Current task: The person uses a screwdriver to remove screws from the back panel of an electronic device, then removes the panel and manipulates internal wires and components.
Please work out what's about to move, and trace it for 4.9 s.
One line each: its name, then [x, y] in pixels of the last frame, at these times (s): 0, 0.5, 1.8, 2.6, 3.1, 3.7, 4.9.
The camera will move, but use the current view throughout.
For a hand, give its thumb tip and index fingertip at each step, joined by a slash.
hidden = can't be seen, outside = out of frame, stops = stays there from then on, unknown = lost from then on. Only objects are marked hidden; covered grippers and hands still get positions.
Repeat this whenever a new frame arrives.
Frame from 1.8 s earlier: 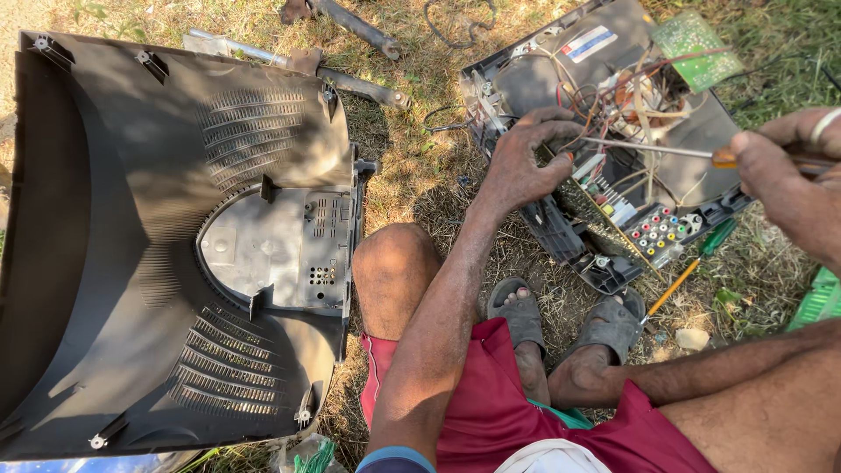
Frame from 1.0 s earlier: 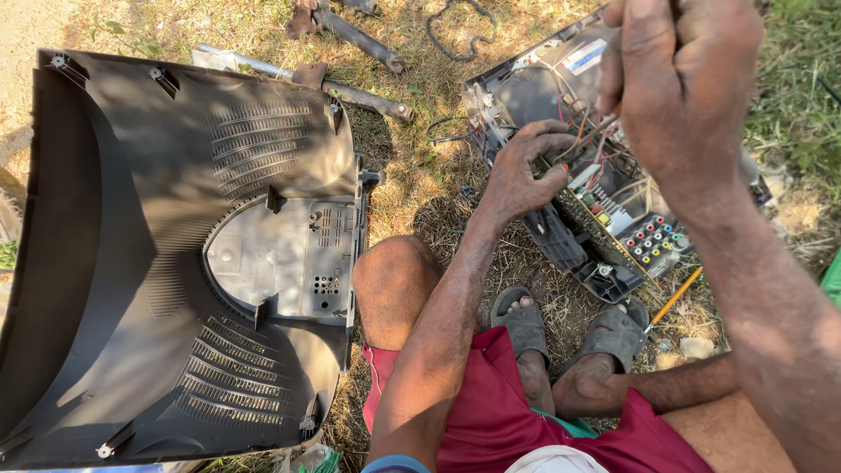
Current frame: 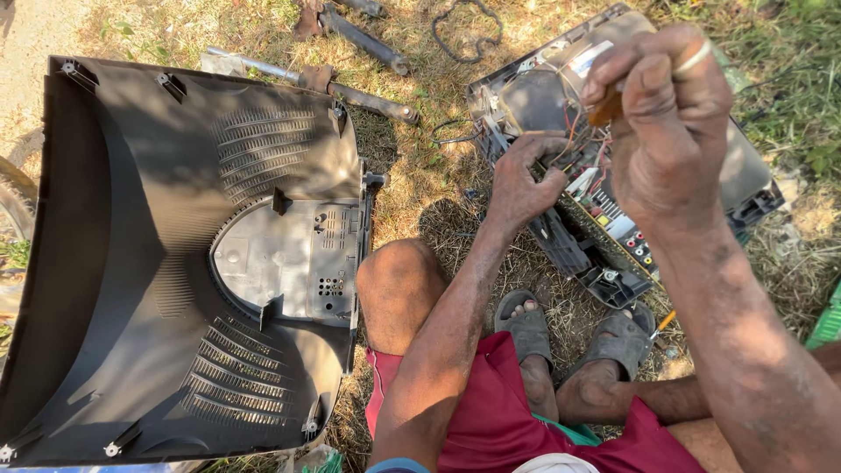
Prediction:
screwdriver with amber handle: [598, 116] [593, 131] [643, 137] [678, 183] [666, 172] hidden hidden
large green circuit board: [605, 223] [597, 222] [644, 229] [635, 213] [648, 224] [622, 230] [606, 204]
left hand: [557, 171]/[568, 143] [555, 173]/[569, 141] [603, 194]/[579, 126] [615, 181]/[663, 127] [601, 201]/[600, 174] [577, 168]/[580, 156] [543, 150]/[551, 131]
right hand: [648, 76]/[620, 106] [644, 96]/[631, 98] [618, 145]/[616, 129] [673, 214]/[683, 187] [635, 173]/[634, 176] [576, 210]/[604, 215] [665, 187]/[667, 182]

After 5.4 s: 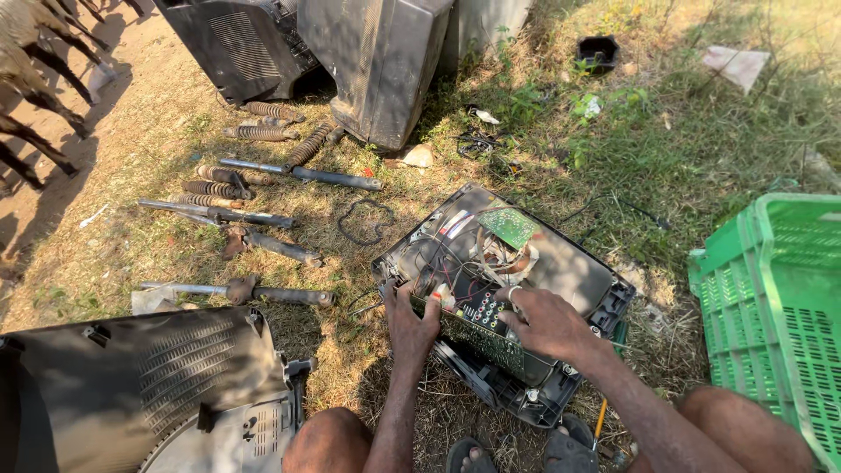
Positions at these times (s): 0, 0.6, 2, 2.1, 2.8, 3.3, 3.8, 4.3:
large green circuit board: [484, 331] [455, 311] [454, 312] [454, 313] [457, 309] [452, 304] [424, 281] [422, 294]
bundle of white wires: hidden [517, 312] [513, 298] [513, 298] [512, 302] [493, 279] [474, 300] [481, 325]
left hand: [433, 301]/[413, 285] [500, 326]/[478, 288] [503, 289]/[486, 270] [503, 290]/[486, 270] [504, 289]/[487, 269] [457, 239]/[446, 243] [404, 202]/[400, 203] [394, 238]/[393, 236]
right hand: [503, 318]/[504, 302] [539, 271]/[537, 271] [508, 303]/[514, 294] [504, 310]/[510, 300] [500, 326]/[505, 322] [479, 295]/[486, 300] [451, 269]/[454, 275] [462, 303]/[461, 299]

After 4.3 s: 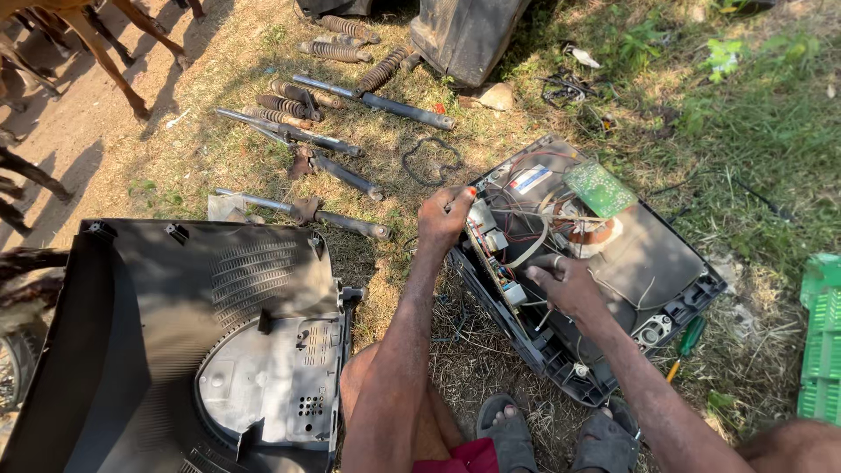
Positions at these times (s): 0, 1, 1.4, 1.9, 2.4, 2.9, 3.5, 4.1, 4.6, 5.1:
screwdriver with amber handle: hidden hidden hidden hidden hidden [574, 258] [572, 267] [571, 275] stops
bundle of white wires: [549, 296] [552, 290] [553, 295] [548, 257] [556, 269] [560, 284] [556, 291] [549, 301] stops
left hand: [471, 186]/[470, 184] [509, 222]/[480, 184] [521, 269]/[526, 251] [532, 286]/[535, 262] [536, 284]/[535, 272] [547, 301]/[548, 284] [542, 297]/[543, 272] [528, 300]/[545, 283] [523, 301]/[539, 287] [523, 299]/[540, 289]
right hand: [531, 269]/[531, 264] [524, 283]/[523, 273] [528, 265]/[528, 264] [532, 275]/[535, 270] [535, 275]/[540, 274] [545, 253]/[547, 256] [543, 266]/[541, 264] [541, 269]/[536, 275] stops

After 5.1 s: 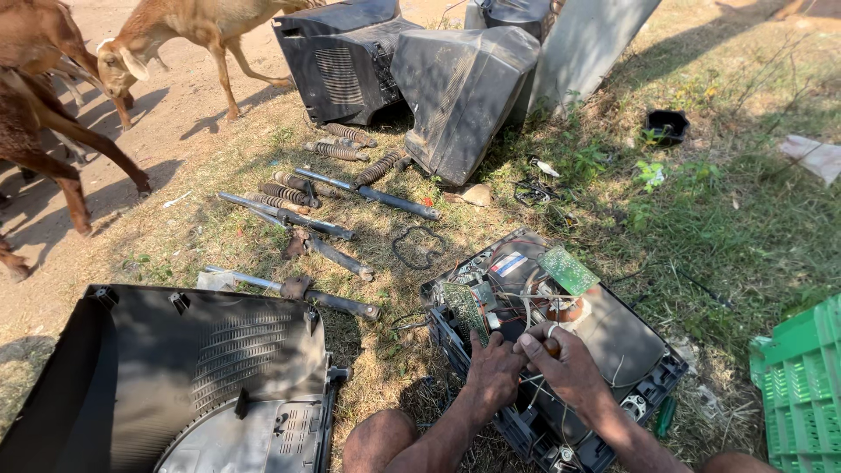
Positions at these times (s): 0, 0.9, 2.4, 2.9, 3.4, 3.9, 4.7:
screwdriver with amber handle: [549, 346] [548, 350] [584, 322] [579, 323] [586, 321] [612, 316] [539, 335]
large green circuit board: [473, 319] [474, 321] [485, 304] [486, 329] stops
bundle of white wires: [532, 371] [535, 376] [557, 365] [557, 365] [563, 354] [564, 352] [535, 352]
left hand: [506, 375]/[520, 367] [509, 374]/[525, 361] [501, 353]/[498, 340] [515, 377]/[514, 362] [576, 378]/[563, 355] [573, 355]/[563, 344] [527, 335]/[524, 349]
right hand: [524, 340]/[521, 346] [523, 342]/[521, 349] [587, 300]/[575, 305] [584, 309]/[575, 314] [580, 300]/[574, 306] [610, 284]/[600, 292] [534, 337]/[524, 327]

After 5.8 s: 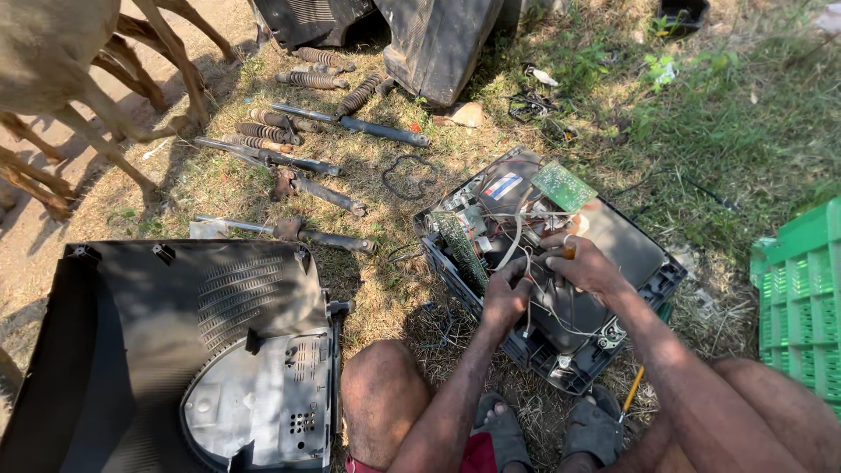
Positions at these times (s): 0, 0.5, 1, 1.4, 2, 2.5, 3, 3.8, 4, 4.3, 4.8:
screwdriver with amber handle: [564, 252] [558, 256] [577, 239] [548, 275] [569, 262] hidden hidden [555, 256] [569, 270] [576, 283] [633, 305]
bundle of white wires: [536, 279] [538, 277] [536, 272] [540, 281] [544, 278] [542, 295] [542, 302] [543, 288] [549, 287] [555, 291] [544, 279]
left hand: [532, 282]/[531, 266] [531, 270]/[535, 268] [536, 265]/[543, 256] [545, 273]/[542, 252] [540, 279]/[544, 265] [542, 290]/[535, 284] [545, 302]/[542, 306] [553, 291]/[538, 263] [554, 286]/[537, 257] [565, 282]/[549, 261] [552, 241]/[556, 244]
right hand: [543, 263]/[535, 247] [538, 267]/[537, 263] [580, 220]/[572, 225] [543, 275]/[540, 274] [555, 267]/[556, 262] [522, 265]/[529, 272] [520, 262]/[529, 260] [526, 256]/[530, 251] [550, 274]/[553, 272] [547, 287]/[554, 286] [560, 292]/[572, 286]

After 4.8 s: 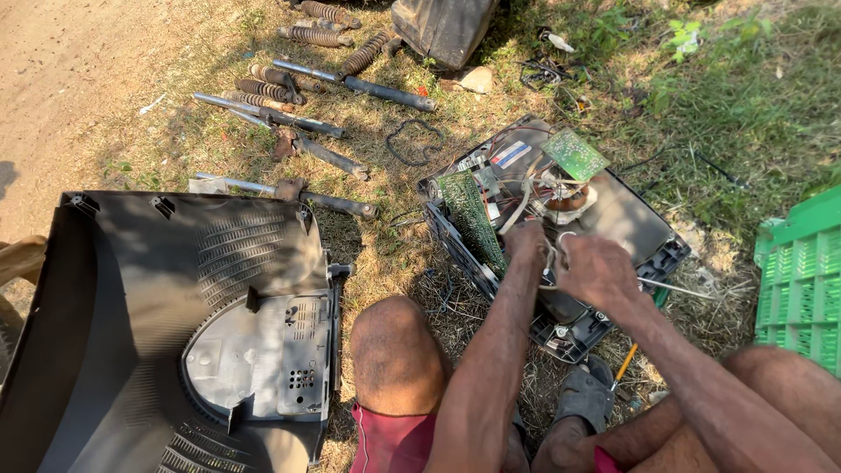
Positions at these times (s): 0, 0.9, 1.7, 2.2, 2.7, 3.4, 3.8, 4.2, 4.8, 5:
screwdriver with amber handle: [639, 279] [579, 235] [575, 231] [579, 230] [578, 228] [587, 222] [584, 220] stops
left hand: [561, 210]/[565, 213] [570, 243]/[568, 215] [559, 239]/[544, 223] [554, 232]/[553, 229] [554, 235]/[552, 228] [560, 242]/[558, 228] [560, 237]/[556, 226] stops
right hand: [565, 263]/[577, 257] [564, 238]/[568, 233] [561, 234]/[561, 228] [556, 231]/[560, 232] [555, 229]/[556, 229] [565, 227]/[561, 221] [561, 226]/[558, 221] [561, 229]/[558, 223] [564, 228]/[564, 221] [566, 229]/[565, 223]

